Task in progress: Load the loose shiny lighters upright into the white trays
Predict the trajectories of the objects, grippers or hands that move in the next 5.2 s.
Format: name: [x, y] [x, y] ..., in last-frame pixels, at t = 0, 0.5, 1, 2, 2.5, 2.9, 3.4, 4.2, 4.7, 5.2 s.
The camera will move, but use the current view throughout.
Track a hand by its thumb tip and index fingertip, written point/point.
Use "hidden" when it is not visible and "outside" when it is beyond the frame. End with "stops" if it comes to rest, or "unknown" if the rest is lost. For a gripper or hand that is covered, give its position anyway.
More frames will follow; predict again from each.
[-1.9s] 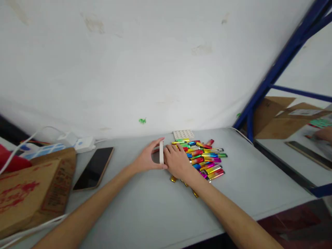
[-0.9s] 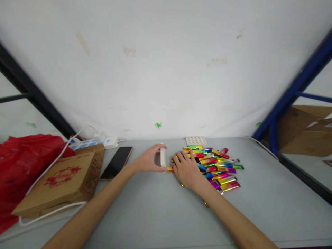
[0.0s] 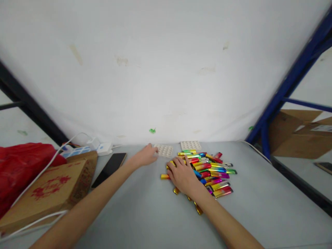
white slotted tray: [164, 150] [184, 146] [194, 145] [149, 168] [158, 169] [157, 171] [160, 169] [169, 168] stops
green and gold lighter: hidden hidden hidden hidden [187, 152] [187, 152] [189, 152] [171, 155] [173, 163] [173, 161]
left hand: [157, 158]/[158, 154] [177, 150]/[178, 144] [188, 150]/[187, 151] [136, 176]/[137, 180] [145, 179]/[144, 180] [149, 180]/[151, 166] [153, 177]/[154, 163] [163, 175]/[164, 165] [162, 175]/[161, 161] [162, 178]/[161, 163]
right hand: [168, 170]/[168, 167] [167, 170]/[168, 167] [167, 169]/[169, 167] [187, 158]/[185, 155] [190, 157]/[188, 156] [195, 157]/[191, 156] [194, 157]/[194, 157] [175, 150]/[175, 152] [175, 149]/[173, 157] [166, 156]/[172, 167]

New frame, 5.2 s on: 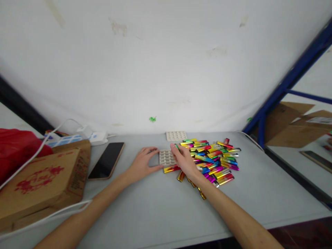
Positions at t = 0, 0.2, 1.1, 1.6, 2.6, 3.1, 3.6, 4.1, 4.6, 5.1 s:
green and gold lighter: [177, 149] [178, 150] [175, 150] [165, 145] [160, 147] stops
red and gold lighter: hidden hidden hidden hidden hidden [223, 144] [231, 130] [182, 134] [176, 151] [175, 152]
right hand: [170, 144]/[175, 156] [169, 146]/[178, 158] [168, 147]/[172, 155] [165, 143]/[169, 148] [213, 134]/[212, 134] [226, 147]/[226, 145] [236, 125]/[237, 123] [176, 132]/[175, 134] [168, 149]/[178, 158] [169, 152]/[176, 159]

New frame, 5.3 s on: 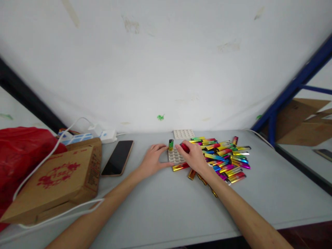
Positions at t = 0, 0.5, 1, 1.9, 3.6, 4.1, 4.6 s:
red and gold lighter: [185, 147] [175, 147] [172, 149] [171, 146] stops
blue and gold lighter: hidden hidden hidden [222, 157] [182, 145] [184, 151] [179, 148]
right hand: [177, 145]/[183, 153] [174, 145]/[177, 151] [169, 148]/[174, 147] [220, 158]/[218, 155] [175, 144]/[175, 149] [177, 150]/[184, 159] [174, 149]/[174, 151]

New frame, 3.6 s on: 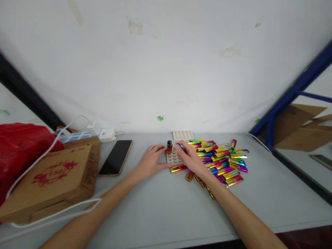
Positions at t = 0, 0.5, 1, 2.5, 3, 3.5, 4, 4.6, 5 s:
blue and gold lighter: [181, 147] [183, 153] [178, 150] [169, 150] stops
blue and gold lighter: hidden hidden hidden hidden hidden [203, 149] [204, 135] [192, 144] [192, 147]
right hand: [175, 146]/[174, 150] [176, 151]/[183, 160] [173, 150]/[173, 152] [183, 146]/[184, 147] [205, 155]/[202, 153] [199, 152]/[198, 150] [204, 133]/[206, 132] [189, 141]/[187, 139] [184, 143]/[190, 153]

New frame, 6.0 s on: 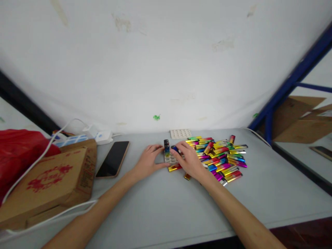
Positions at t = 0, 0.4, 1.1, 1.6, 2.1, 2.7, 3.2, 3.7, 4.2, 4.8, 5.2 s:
blue and gold lighter: [175, 149] [173, 151] [167, 153] stops
silver and gold lighter: [197, 164] [197, 164] [197, 164] [197, 164] [197, 164] [197, 164] [197, 164] [197, 164] [195, 154] [191, 145] [185, 148]
right hand: [171, 150]/[173, 155] [168, 154]/[172, 157] [163, 157]/[169, 155] [200, 132]/[196, 141] [223, 124]/[215, 133] [215, 127]/[211, 135] [198, 151]/[202, 152] [198, 166]/[200, 165] [196, 156]/[197, 154] [188, 145]/[191, 143] [181, 141]/[181, 144]

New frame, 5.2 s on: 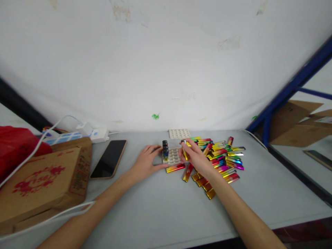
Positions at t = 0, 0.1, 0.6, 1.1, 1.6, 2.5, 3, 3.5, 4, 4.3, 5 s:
silver and gold lighter: [185, 150] [186, 146] [181, 150] [184, 155] [183, 156] [170, 159] [163, 164] stops
right hand: [181, 143]/[180, 145] [179, 143]/[179, 147] [174, 148]/[176, 153] [175, 151]/[186, 160] [174, 151]/[181, 160] [165, 158]/[168, 159] [178, 148]/[180, 152] [192, 143]/[189, 141] [191, 142]/[189, 142] [192, 136]/[189, 135] unknown

